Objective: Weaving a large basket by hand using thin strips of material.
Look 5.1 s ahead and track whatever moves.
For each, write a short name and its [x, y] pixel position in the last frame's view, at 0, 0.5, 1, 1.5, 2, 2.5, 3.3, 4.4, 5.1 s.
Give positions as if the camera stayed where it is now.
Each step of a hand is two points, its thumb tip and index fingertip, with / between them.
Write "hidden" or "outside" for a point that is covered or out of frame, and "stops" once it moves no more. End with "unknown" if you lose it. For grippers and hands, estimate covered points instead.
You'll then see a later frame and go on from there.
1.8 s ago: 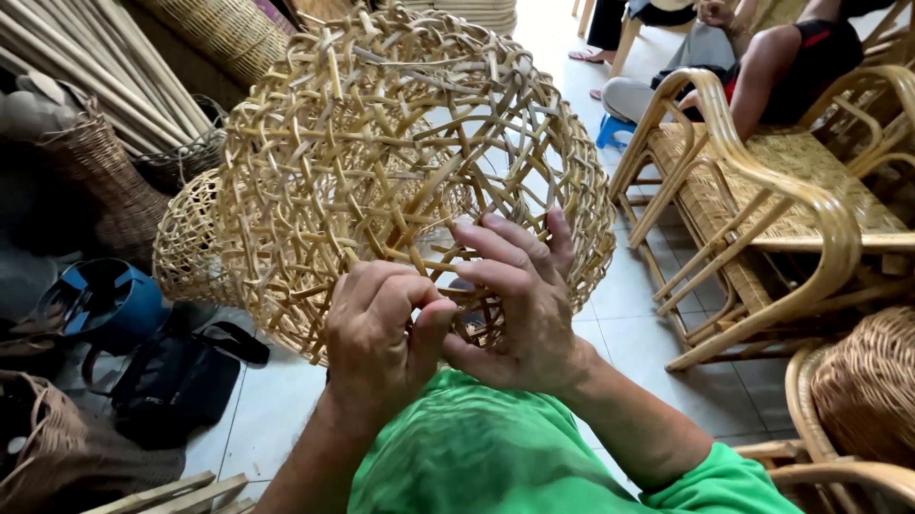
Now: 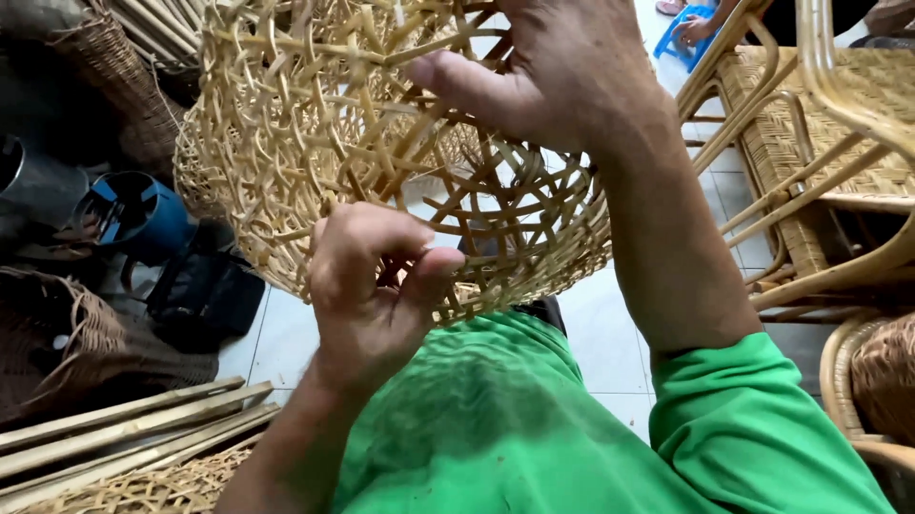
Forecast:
large open-weave rattan basket: [407, 136] [427, 122] [432, 127] [423, 128] [424, 127] [438, 136] [462, 136] [394, 137] [353, 150]
left hand: [452, 259]/[423, 250] [466, 259]/[439, 224] [456, 253]/[468, 240] [457, 266]/[484, 250] [461, 254]/[442, 238] [457, 250]/[441, 235] [442, 249]/[444, 225] [387, 271]/[352, 223] [402, 244]/[387, 222]

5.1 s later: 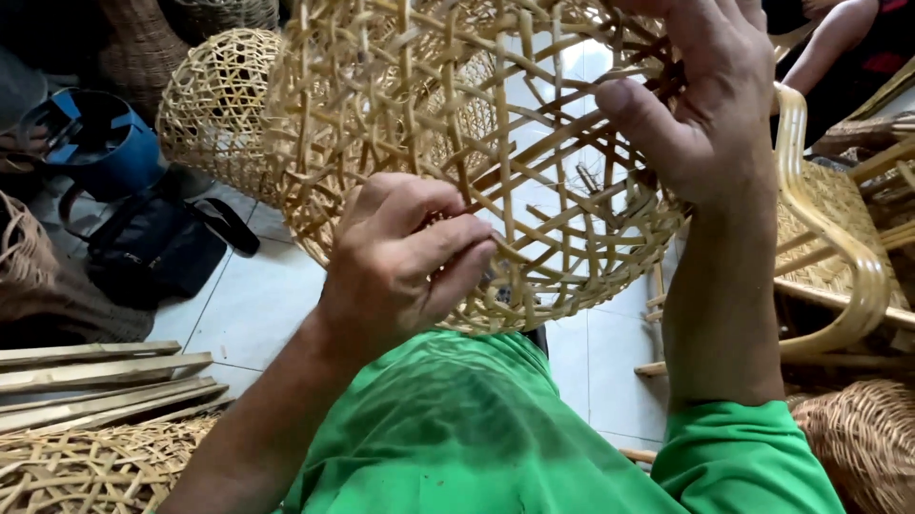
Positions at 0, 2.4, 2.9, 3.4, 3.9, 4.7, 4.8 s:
large open-weave rattan basket: [479, 143] [515, 156] [488, 159] [483, 163] [500, 157] [513, 149] [507, 148]
left hand: [494, 245]/[483, 220] [517, 259]/[568, 250] [537, 271]/[548, 245] [543, 264]/[527, 250] [536, 269]/[529, 256] [550, 280]/[528, 253] [546, 279]/[532, 250]

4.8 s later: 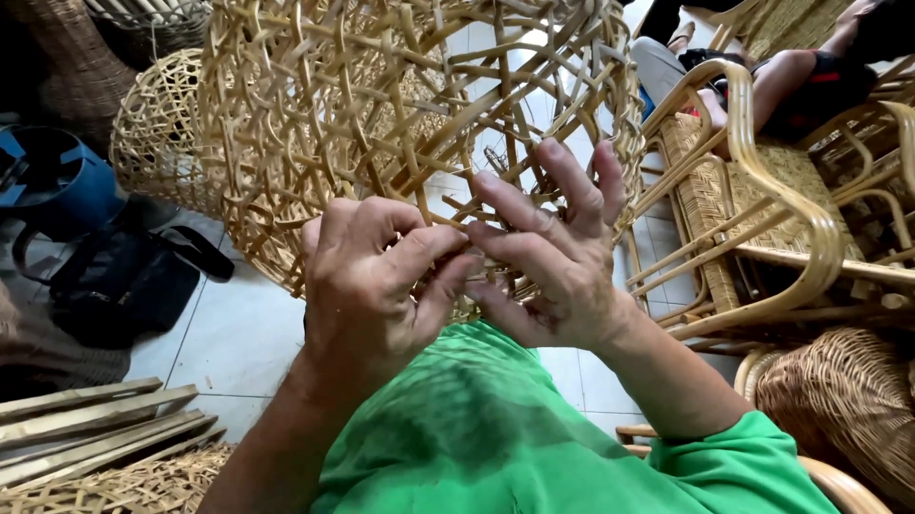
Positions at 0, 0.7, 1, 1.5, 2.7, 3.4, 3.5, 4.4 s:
large open-weave rattan basket: [417, 136] [413, 146] [405, 149] [391, 135] [401, 146] [400, 146] [397, 143] [380, 150]
left hand: [475, 259]/[457, 232] [465, 242]/[427, 257] [448, 243]/[427, 264] [442, 247]/[433, 253] [464, 268]/[441, 251] [464, 274]/[447, 263] [462, 277]/[446, 265] [455, 256]/[439, 258]
right hand: [473, 282]/[468, 242] [462, 286]/[460, 221] [459, 270]/[498, 217] [474, 294]/[537, 244] [516, 241]/[550, 293] [491, 279]/[544, 290] [482, 284]/[530, 280] [470, 220]/[484, 223]

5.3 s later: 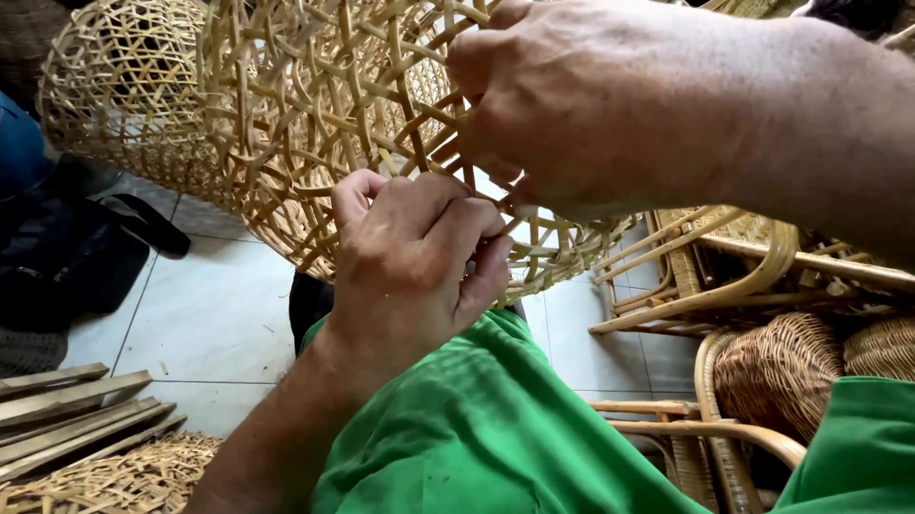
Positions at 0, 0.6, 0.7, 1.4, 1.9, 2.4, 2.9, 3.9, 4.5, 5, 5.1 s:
large open-weave rattan basket: [422, 111] [442, 97] [452, 92] [474, 106] [443, 104] [420, 107] [417, 110] [523, 70] [477, 66] [467, 85] [467, 90]
left hand: [498, 225]/[488, 236] [560, 211]/[525, 182] [554, 187]/[522, 174] [499, 201]/[477, 209] [503, 221]/[470, 212] [505, 229]/[471, 233] [504, 230]/[480, 229] [525, 204]/[500, 198] [501, 199]/[480, 202] [503, 217]/[483, 213] [498, 226]/[480, 217]
right hand: [508, 192]/[524, 176] [535, 195]/[525, 153] [536, 161]/[541, 141] [504, 227]/[517, 167] [514, 217]/[508, 174] [513, 216]/[512, 194] [503, 239]/[515, 190] [534, 208]/[541, 166] [514, 198]/[518, 159] [501, 173]/[526, 159] [497, 197]/[515, 158]

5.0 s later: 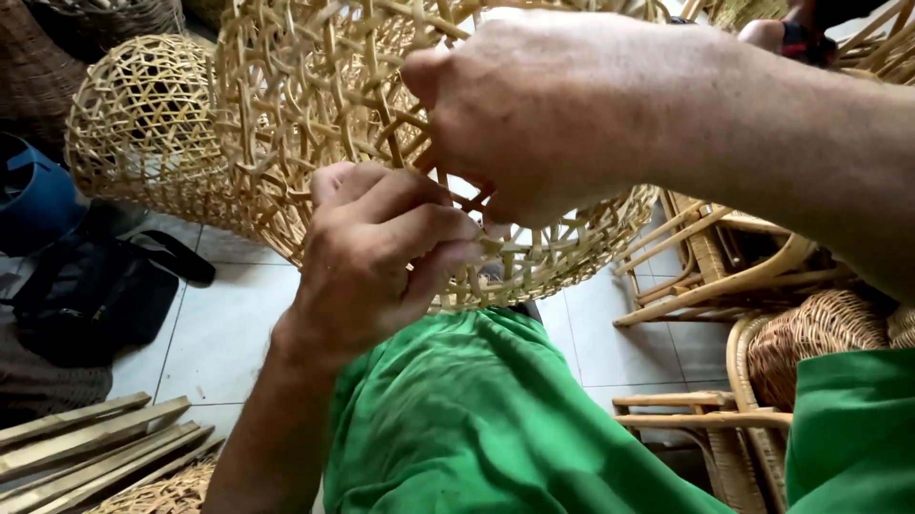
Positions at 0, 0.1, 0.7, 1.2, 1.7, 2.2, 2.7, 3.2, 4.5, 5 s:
large open-weave rattan basket: [436, 117] [436, 121] [415, 126] [442, 103] [540, 93] [556, 91] [533, 105] [510, 114] [451, 118] [479, 117]
left hand: [484, 241]/[464, 238] [480, 250]/[462, 243] [452, 245]/[440, 241] [503, 232]/[492, 180] [558, 205]/[562, 90] [570, 218]/[596, 96] [575, 212]/[575, 116] [573, 207]/[568, 117] [527, 236]/[560, 106] [558, 222]/[571, 84]
right hand: [478, 198]/[504, 180] [477, 221]/[493, 180] [451, 228]/[498, 180] [499, 186]/[516, 172] [599, 165]/[564, 153] [533, 279]/[662, 55] [537, 279]/[630, 75] [540, 279]/[620, 82] [548, 217]/[617, 58] [566, 292]/[611, 60]

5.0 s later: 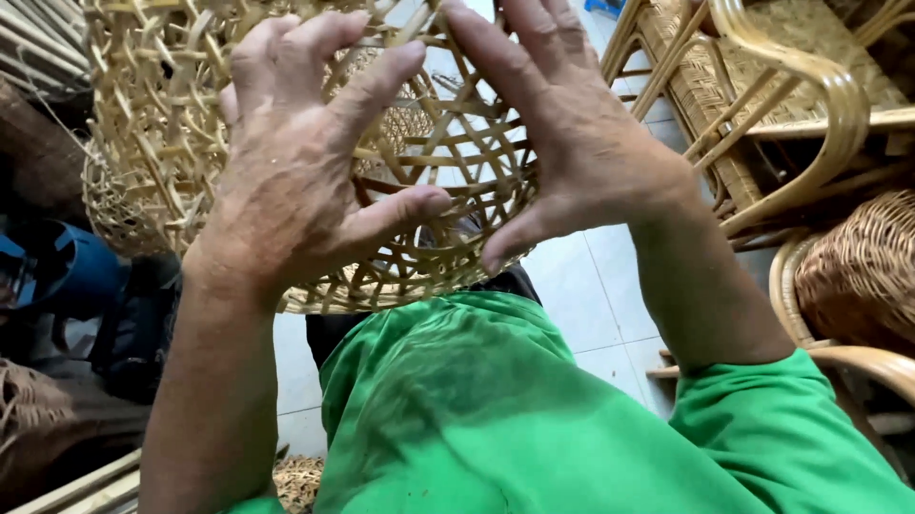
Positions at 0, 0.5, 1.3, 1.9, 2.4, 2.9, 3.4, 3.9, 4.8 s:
large open-weave rattan basket: [322, 114] [328, 116] [287, 124] [329, 124] [378, 120] [297, 141] [295, 145] [300, 123] [347, 94]
left hand: [449, 203]/[420, 52] [449, 192]/[416, 54] [437, 351]/[360, 156] [414, 340]/[268, 171] [245, 321]/[95, 231] [160, 283]/[61, 215] [143, 261]/[59, 194] [279, 270]/[178, 195] [449, 204]/[408, 91]
right hand: [478, 274]/[450, 13] [455, 259]/[454, 49] [625, 60]/outside [604, 41]/outside [639, 103]/outside [557, 170]/[576, 95] [556, 108]/[534, 2] [497, 34]/outside [504, 31]/outside

